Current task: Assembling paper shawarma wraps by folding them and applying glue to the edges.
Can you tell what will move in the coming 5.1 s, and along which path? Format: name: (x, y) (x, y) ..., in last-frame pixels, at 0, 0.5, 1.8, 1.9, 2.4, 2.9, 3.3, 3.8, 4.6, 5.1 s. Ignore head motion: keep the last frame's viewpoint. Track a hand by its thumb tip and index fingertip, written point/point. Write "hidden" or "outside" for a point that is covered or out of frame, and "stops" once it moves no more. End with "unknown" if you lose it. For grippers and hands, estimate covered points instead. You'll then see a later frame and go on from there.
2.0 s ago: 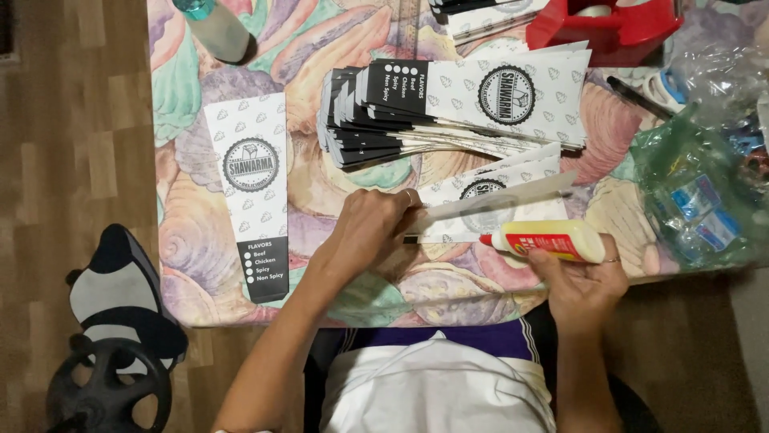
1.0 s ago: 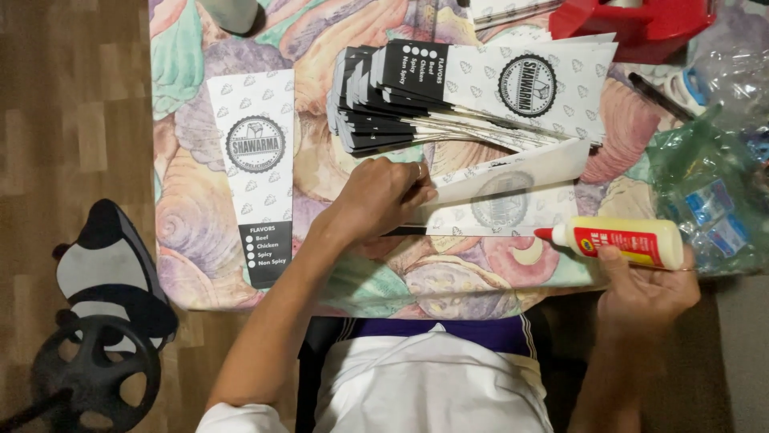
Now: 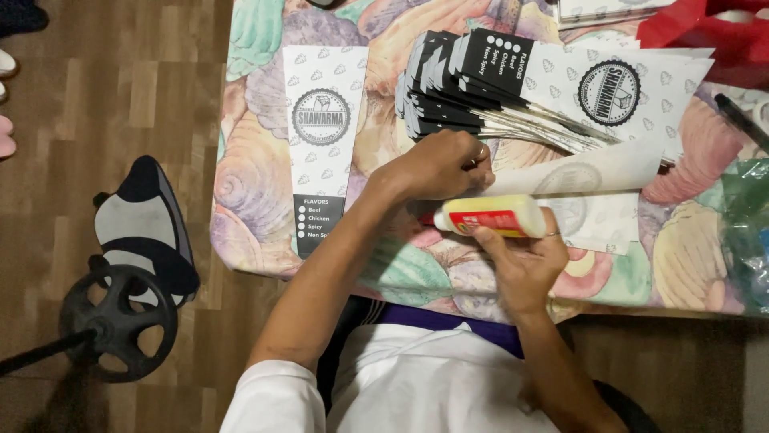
white glue bottle with red nozzle: (490, 218) (679, 250) (686, 254) (686, 254) (686, 254) (686, 254) (697, 253) (696, 253) (730, 256) (655, 241)
printed paper shawarma wrapper: (555, 198) (544, 202) (546, 206) (546, 207) (401, 102) (328, 138) (325, 146) stops
left hand: (490, 178)/(478, 183) (490, 252)/(503, 218) (502, 196)/(493, 180) (500, 190)/(490, 183) (324, 132)/(316, 118) (382, 174)/(352, 162) (496, 219)/(498, 202) (467, 195)/(464, 207) (484, 193)/(474, 203) (483, 183)/(462, 196)
right hand: (474, 228)/(508, 216) (679, 253)/(717, 240) (549, 279)/(619, 245) (548, 278)/(618, 246) (553, 275)/(619, 244) (664, 266)/(703, 256) (664, 273)/(700, 263) (670, 251)/(696, 244) (696, 245)/(727, 248) (629, 238)/(668, 227)

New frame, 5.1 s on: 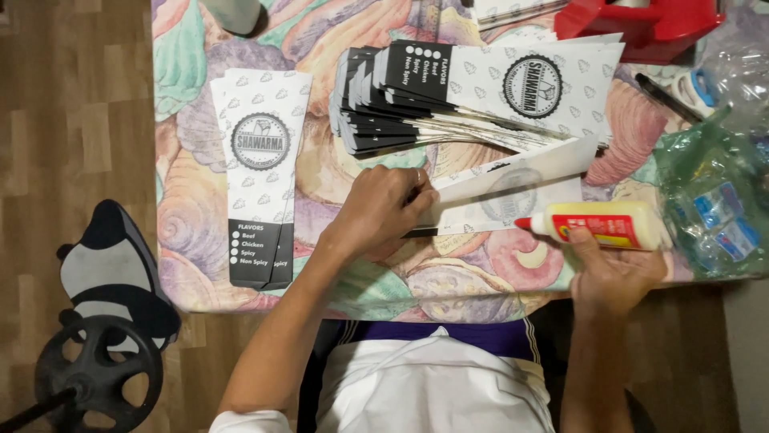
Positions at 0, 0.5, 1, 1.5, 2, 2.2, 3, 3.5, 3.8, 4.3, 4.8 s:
white glue bottle with red nozzle: (597, 225) (472, 227) (610, 222) (628, 229) (628, 229) (628, 229) (628, 229) (628, 229) (628, 229) (666, 232) (602, 254)
printed paper shawarma wrapper: (499, 196) (490, 189) (481, 197) (488, 196) (487, 198) (485, 198) (271, 144) (250, 188) (246, 193) stops
printed paper shawarma wrapper: (507, 82) (507, 82) (507, 82) (507, 82) (507, 82) (507, 82) (507, 82) (485, 156) (471, 218) (471, 216) (479, 219)
left hand: (426, 190)/(408, 206) (434, 184)/(422, 196) (444, 221)/(433, 218) (459, 279)/(457, 223) (403, 258)/(386, 252) (448, 207)/(423, 195) (212, 200)/(209, 195) (308, 209)/(286, 203) (449, 258)/(436, 219) (424, 244)/(436, 235) (427, 209)/(427, 208)
right hand: (576, 223)/(610, 208) (448, 245)/(478, 219) (595, 226)/(638, 209) (528, 240)/(534, 202) (512, 260)/(565, 218) (509, 260)/(562, 218) (557, 188)/(576, 159) (526, 187)/(514, 181) (538, 241)/(548, 222) (635, 244)/(670, 229) (583, 259)/(614, 243)

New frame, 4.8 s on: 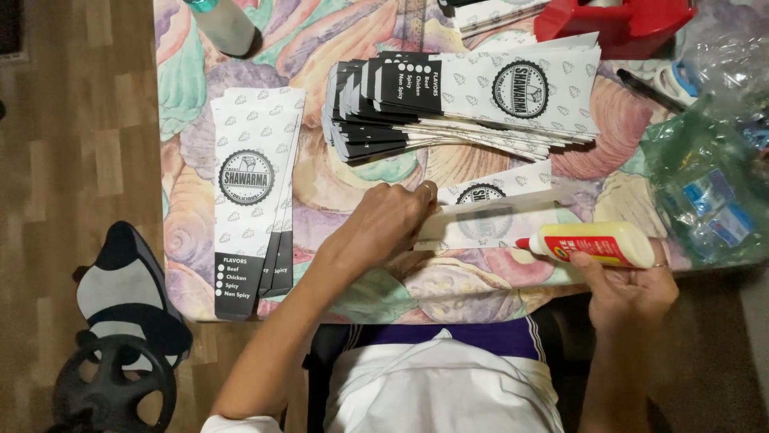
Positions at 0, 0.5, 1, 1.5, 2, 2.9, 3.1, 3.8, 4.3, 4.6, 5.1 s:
white glue bottle with red nozzle: (592, 244) (632, 249) (504, 247) (418, 241) (613, 213) (600, 217) stops
left hand: (421, 211)/(421, 209) (428, 202)/(416, 207) (427, 198)/(422, 195) (435, 189)/(425, 192) (433, 260)/(427, 236) (411, 247)/(411, 247) (414, 249)/(412, 245) (416, 252)/(415, 245) (444, 273)/(413, 244) (486, 290)/(478, 233) (449, 274)/(411, 261)
right hand: (577, 251)/(606, 234) (620, 251)/(654, 244) (495, 257)/(527, 244) (406, 253)/(432, 238) (617, 211)/(631, 202) (499, 244)/(496, 240) (501, 239)/(498, 239) (483, 253)/(481, 232) (490, 274)/(522, 231) (488, 244)/(481, 213) (470, 221)/(497, 164)

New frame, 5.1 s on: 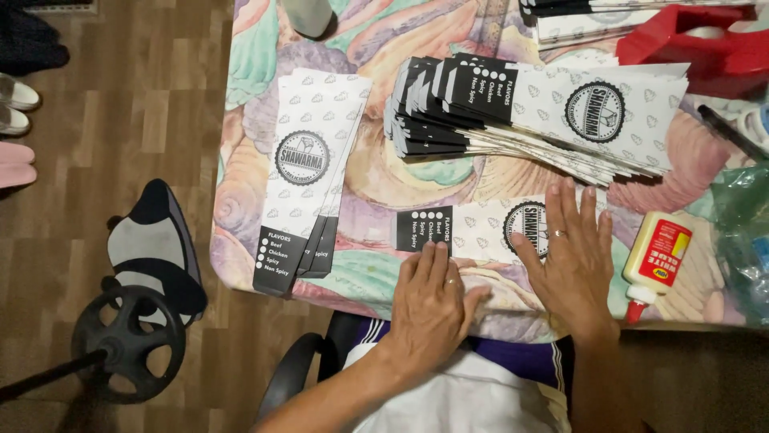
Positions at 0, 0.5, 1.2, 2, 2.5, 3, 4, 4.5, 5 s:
printed paper shawarma wrapper: (507, 230) (508, 229) (513, 233) (519, 247) (513, 254) (515, 254) (309, 162) (306, 184) (306, 184)
printed paper shawarma wrapper: (568, 106) (568, 106) (568, 106) (568, 106) (568, 101) (555, 111) (527, 213) (520, 236) (520, 237)
left hand: (490, 287)/(452, 268) (484, 295)/(422, 205) (499, 317)/(488, 218) (469, 306)/(492, 281) (474, 296)/(489, 272) (469, 300)/(486, 259) (275, 213)/(277, 219) (475, 275)/(474, 243) (472, 254)/(477, 266)
right hand: (517, 237)/(555, 184) (510, 243)/(563, 190) (551, 162)/(575, 129) (394, 272)/(404, 196) (531, 148)/(538, 112) (559, 150)/(560, 122) (553, 245)/(552, 235) (530, 271)/(529, 256) (530, 275)/(538, 257)

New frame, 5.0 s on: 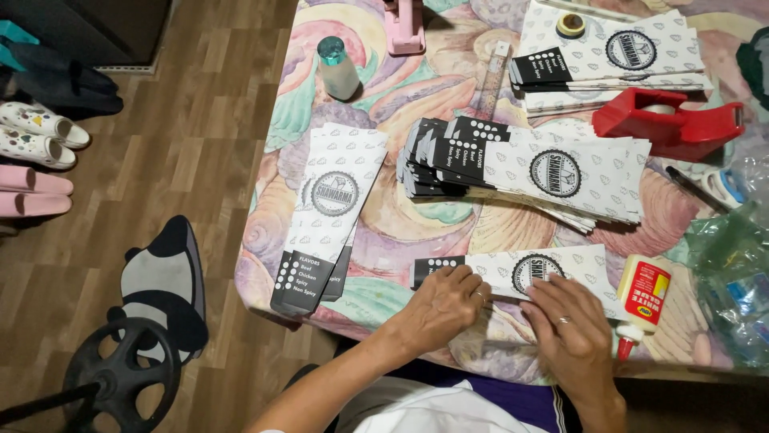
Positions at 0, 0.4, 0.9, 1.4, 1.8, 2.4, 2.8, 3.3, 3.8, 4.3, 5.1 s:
white glue bottle with red nozzle: (642, 296) (642, 296) (639, 293) (735, 321) (727, 352) (691, 347) (612, 331) (496, 302) (638, 298) (662, 309) (662, 309)
printed paper shawarma wrapper: (515, 275) (519, 274) (522, 278) (524, 285) (528, 279) (529, 281) (525, 280) (531, 280) (522, 277) (517, 283) (517, 282)
left hand: (471, 287)/(476, 299) (460, 283)/(467, 295) (495, 285)/(477, 288) (485, 277)/(482, 272) (475, 264)/(470, 274) (482, 259)/(474, 268) (485, 260)/(473, 268) (483, 263)/(478, 265) (490, 273)/(477, 275) (440, 302)/(452, 294) (440, 300)/(451, 297)
right hand: (524, 309)/(530, 291) (656, 324)/(700, 313) (629, 326)/(643, 313) (707, 343)/(741, 317) (710, 348)/(765, 352) (677, 346)/(713, 344) (604, 335)/(629, 331) (486, 309)/(512, 305) (658, 302)/(666, 293) (623, 318)/(622, 315) (574, 322)/(569, 314)

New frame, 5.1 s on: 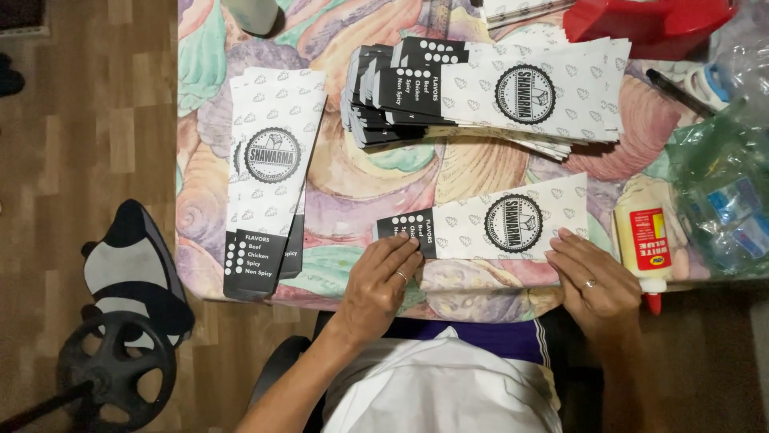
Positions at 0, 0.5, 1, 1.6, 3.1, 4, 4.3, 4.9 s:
printed paper shawarma wrapper: (490, 226) (491, 225) (492, 225) (493, 224) (497, 226) (451, 250) (269, 182) (266, 191)
printed paper shawarma wrapper: (499, 93) (499, 93) (499, 93) (499, 93) (499, 93) (499, 93) (503, 83) (507, 134)
left hand: (409, 258)/(420, 254) (428, 261)/(435, 255) (429, 269)/(440, 257) (443, 262)/(447, 258) (462, 290)/(458, 231) (387, 278)/(392, 272) (233, 225)/(216, 213) (412, 221)/(393, 200)
right hand: (553, 259)/(548, 252) (516, 269)/(514, 251) (501, 255)/(507, 252) (485, 253)/(484, 253) (435, 317)/(464, 232) (592, 169)/(582, 159) (535, 134)/(538, 105) (546, 152)/(541, 149)

